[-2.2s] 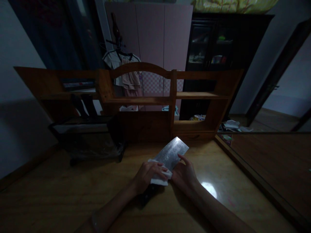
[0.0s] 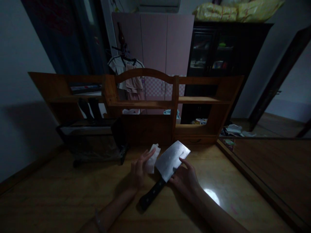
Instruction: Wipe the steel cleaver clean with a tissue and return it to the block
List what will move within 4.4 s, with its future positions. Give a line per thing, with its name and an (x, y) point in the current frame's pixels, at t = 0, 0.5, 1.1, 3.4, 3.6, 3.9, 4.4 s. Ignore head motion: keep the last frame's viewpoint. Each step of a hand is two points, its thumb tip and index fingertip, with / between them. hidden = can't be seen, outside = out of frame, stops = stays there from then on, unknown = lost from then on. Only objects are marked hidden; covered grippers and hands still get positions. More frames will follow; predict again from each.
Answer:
steel cleaver with black handle: (169, 166) (173, 155) (162, 181) hidden (159, 199) stops
white tissue: (153, 159) (168, 172) (162, 166) (160, 162) stops
left hand: (144, 159)/(154, 151) (167, 178)/(177, 168) (160, 169)/(167, 159) (158, 163)/(166, 153) (158, 165)/(166, 154) (156, 162)/(163, 151) (159, 163)/(166, 152)
right hand: (179, 159)/(171, 158) (177, 159)/(172, 160) (171, 168)/(164, 170) unknown

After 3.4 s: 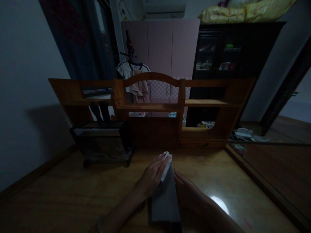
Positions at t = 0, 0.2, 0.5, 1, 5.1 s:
white tissue: (166, 166) (167, 167) (165, 165) (166, 165) (173, 167)
left hand: (164, 167)/(172, 157) (165, 169)/(173, 158) (163, 166)/(169, 154) (166, 167)/(172, 156) (174, 176)/(180, 164)

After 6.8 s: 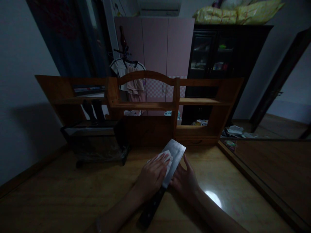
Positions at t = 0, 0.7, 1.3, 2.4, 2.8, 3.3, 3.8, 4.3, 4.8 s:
steel cleaver with black handle: (171, 170) (175, 167) (173, 170) (175, 171) (172, 167) (175, 171) (174, 164) (177, 160) (172, 168)
white tissue: (166, 161) (168, 163) (169, 162) (168, 166) (164, 159) (167, 164) (164, 155) (171, 173) (163, 159)
left hand: (166, 170)/(174, 160) (170, 178)/(179, 166) (167, 171)/(175, 161) (166, 175)/(176, 169) (161, 167)/(169, 157) (167, 175)/(177, 167) (161, 168)/(169, 157) (169, 180)/(179, 177) (162, 167)/(170, 159)
right hand: (183, 156)/(170, 156) (184, 156)/(173, 157) (183, 156)/(172, 157) (176, 160)/(170, 160) (178, 157)/(170, 157) (179, 158)/(174, 159) (183, 157)/(177, 157) (182, 158)/(175, 157) (182, 156)/(173, 157)

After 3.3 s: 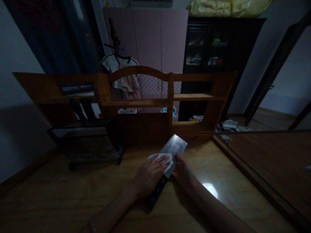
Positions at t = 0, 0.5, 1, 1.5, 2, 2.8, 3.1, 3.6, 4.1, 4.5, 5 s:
steel cleaver with black handle: (171, 167) (171, 161) (173, 156) (168, 164) (169, 164) (166, 169) (163, 174) (160, 183) (158, 193) (161, 182) (166, 167)
white tissue: (163, 161) (159, 152) (167, 169) (159, 156) (159, 159) (161, 158) (159, 157) (159, 159) (159, 156) (153, 154) (151, 152)
left hand: (163, 172)/(173, 164) (157, 165)/(165, 154) (165, 176)/(175, 173) (158, 164)/(166, 155) (159, 168)/(168, 160) (162, 167)/(168, 158) (163, 167)/(167, 156) (160, 164)/(166, 155) (163, 166)/(167, 153) (156, 160)/(161, 150) (148, 157)/(153, 147)
right hand: (175, 154)/(170, 155) (179, 153)/(173, 153) (178, 154)/(171, 154) (178, 152)/(169, 153) (180, 151)/(168, 153) (175, 153)/(166, 157) (170, 155)/(161, 163) (169, 156)/(159, 166) (164, 161)/(156, 169) (168, 158)/(162, 165) (177, 153)/(172, 155)

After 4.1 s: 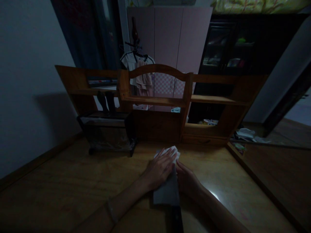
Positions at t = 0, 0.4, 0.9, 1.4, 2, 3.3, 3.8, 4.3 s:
steel cleaver with black handle: (168, 190) (171, 180) (177, 167) (183, 157) (182, 167) (176, 178) (172, 180) hidden
white tissue: (171, 155) (165, 152) (163, 150) (179, 171) (173, 163) (176, 160) (169, 155) (171, 156)
left hand: (174, 165)/(180, 153) (168, 158)/(173, 149) (160, 154)/(165, 145) (177, 182)/(189, 175) (168, 167)/(180, 165) (169, 167)/(180, 161) (166, 159)/(174, 153) (169, 161)/(177, 153)
right hand: (176, 160)/(167, 167) (179, 157)/(173, 164) (189, 154)/(184, 156) (192, 154)/(187, 156) (187, 155)/(180, 154) (182, 157)/(175, 157) (175, 168)/(172, 165) unknown

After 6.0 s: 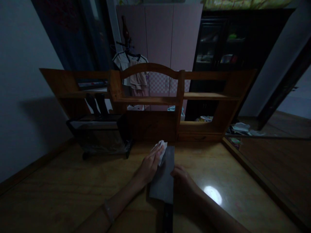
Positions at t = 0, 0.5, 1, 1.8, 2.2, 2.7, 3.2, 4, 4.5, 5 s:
steel cleaver with black handle: hidden (164, 184) (166, 187) (170, 175) (168, 177) (171, 168) (174, 154) (174, 165) (175, 153) (171, 163)
white tissue: (161, 151) (163, 152) (171, 161) (170, 161) (172, 164) (163, 156) (171, 166) (167, 161) (167, 162) (163, 152)
left hand: (160, 154)/(166, 146) (163, 156)/(169, 148) (169, 167)/(179, 161) (170, 166)/(179, 158) (170, 170)/(181, 165) (162, 161)/(172, 155) (170, 172)/(181, 171) (168, 169)/(178, 165) (166, 167)/(176, 167) (164, 159)/(170, 152)

